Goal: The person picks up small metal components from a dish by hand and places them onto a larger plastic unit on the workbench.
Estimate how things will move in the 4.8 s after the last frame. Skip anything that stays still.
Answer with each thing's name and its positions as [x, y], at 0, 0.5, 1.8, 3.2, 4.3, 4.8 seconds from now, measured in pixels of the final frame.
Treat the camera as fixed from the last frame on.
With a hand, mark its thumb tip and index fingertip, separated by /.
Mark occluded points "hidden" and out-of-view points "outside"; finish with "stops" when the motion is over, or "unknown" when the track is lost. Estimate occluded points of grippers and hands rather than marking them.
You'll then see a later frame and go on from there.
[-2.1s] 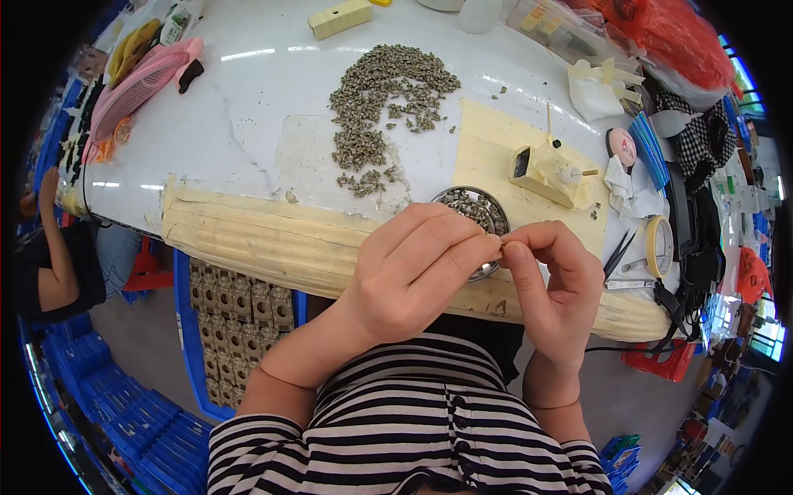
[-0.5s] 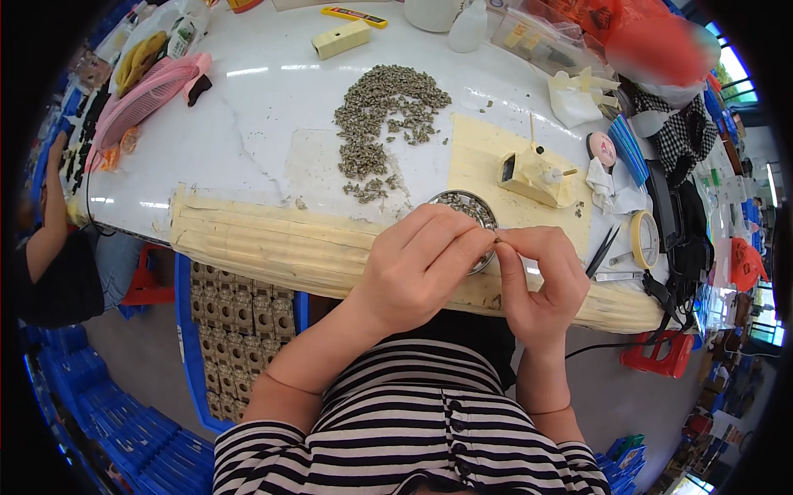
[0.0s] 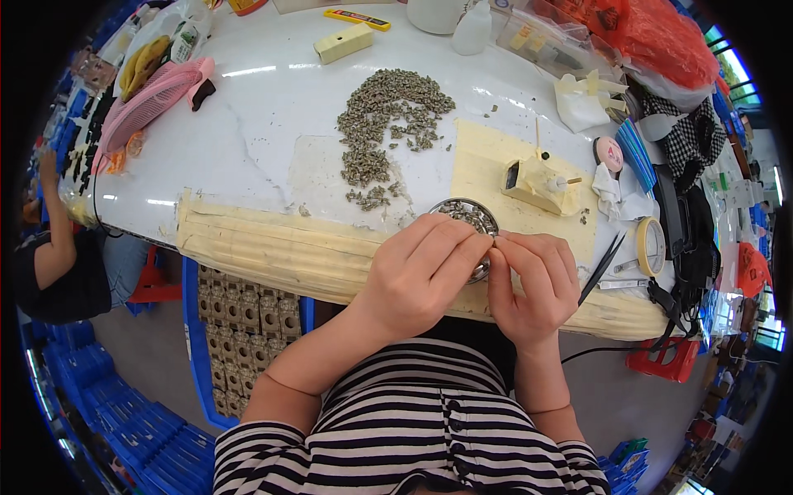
small metal component: [493, 241] [496, 244] [491, 259] [495, 262] [490, 254] [487, 251]
left hand: [468, 249]/[481, 234] [473, 249]/[484, 236] [478, 264]/[480, 253] [476, 267]/[485, 254] [476, 260]/[481, 247] [471, 258]/[475, 243]
right hand: [491, 246]/[501, 241] [496, 244]/[505, 245] [498, 254]/[488, 250] [489, 270]/[488, 254] [488, 263]/[494, 243] [483, 264]/[494, 243]

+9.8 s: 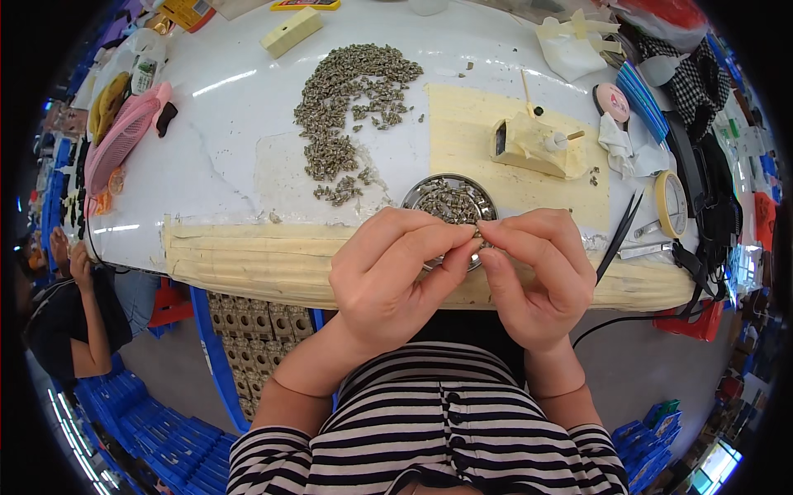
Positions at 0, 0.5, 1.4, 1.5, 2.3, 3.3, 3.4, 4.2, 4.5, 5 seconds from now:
small metal component: [478, 233] [488, 247] [482, 239] [481, 238] [399, 224] [466, 242] [464, 241] [461, 241] hidden hidden
left hand: [459, 242]/[461, 226] [465, 258]/[478, 241] [463, 244]/[465, 229] [462, 243]/[464, 228] [393, 234]/[386, 219] [449, 249]/[451, 232] [448, 249]/[449, 233] [445, 250]/[444, 236] [425, 249]/[424, 237] [341, 183]/[340, 169]
right hand: [474, 250]/[488, 227] [472, 260]/[485, 237] [475, 255]/[486, 225] [474, 255]/[486, 224] [443, 285]/[455, 253] [465, 253]/[464, 236] [467, 252]/[467, 235] [473, 250]/[472, 232] [476, 243]/[477, 230] [478, 237]/[479, 229]

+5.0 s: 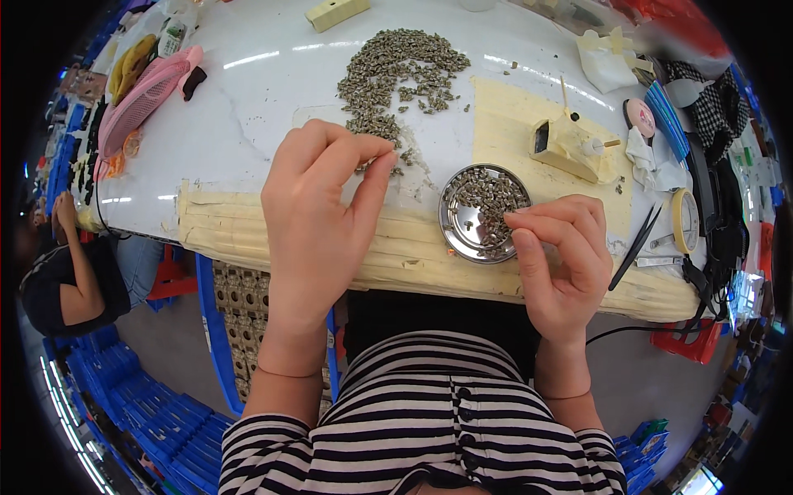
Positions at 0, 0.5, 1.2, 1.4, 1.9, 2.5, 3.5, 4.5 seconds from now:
small metal component: hidden [405, 151] [444, 187] [481, 208] [494, 213] [495, 220] [500, 222] [500, 214]
left hand: [381, 162]/[382, 148] [395, 160]/[386, 153] [429, 178]/[425, 179] [465, 206]/[468, 208] [478, 220]/[488, 212] [485, 232]/[493, 208] [483, 233]/[494, 206] [481, 219]/[490, 198]

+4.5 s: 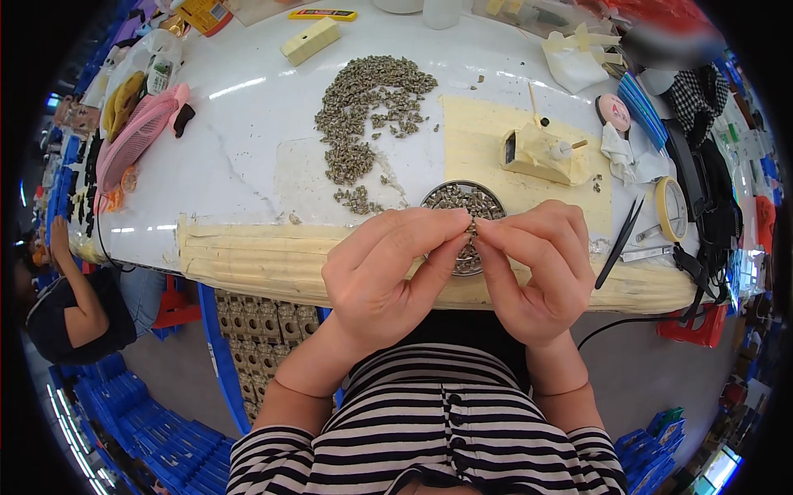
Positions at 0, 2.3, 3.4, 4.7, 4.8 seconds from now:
needle applicator with tan handle: [576, 145] [529, 214] [580, 148] [529, 214] [540, 210]
right hand: [477, 242]/[481, 223] [549, 219]/[540, 198] [594, 146]/[601, 147] [550, 217]/[542, 199] unknown

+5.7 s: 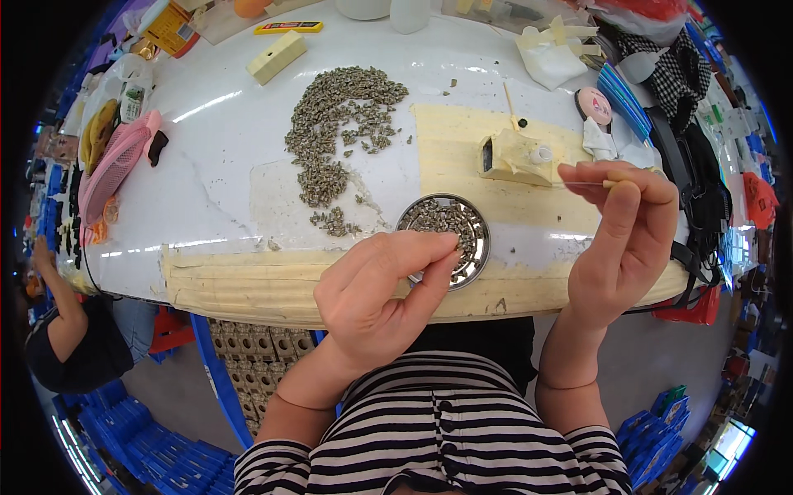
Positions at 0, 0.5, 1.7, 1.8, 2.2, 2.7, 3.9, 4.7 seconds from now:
small metal component: [458, 246] [452, 248] [462, 267] [462, 269] [468, 267] [471, 272] [493, 256] [475, 264]
needle applicator with tan handle: [600, 184] [555, 159] stops
left hand: [445, 253]/[447, 236] [442, 255]/[441, 240] [448, 271]/[450, 255] [447, 272]/[448, 256] [452, 269]/[456, 254] [461, 278]/[460, 254] [472, 265]/[486, 249] [458, 276]/[468, 255]
right hand: [615, 183]/[610, 172] [562, 178]/[569, 163] [468, 266]/[454, 262] [469, 267]/[455, 263] [479, 265]/[467, 259] [475, 273]/[474, 263] [497, 259]/[503, 256] [485, 275]/[492, 263]

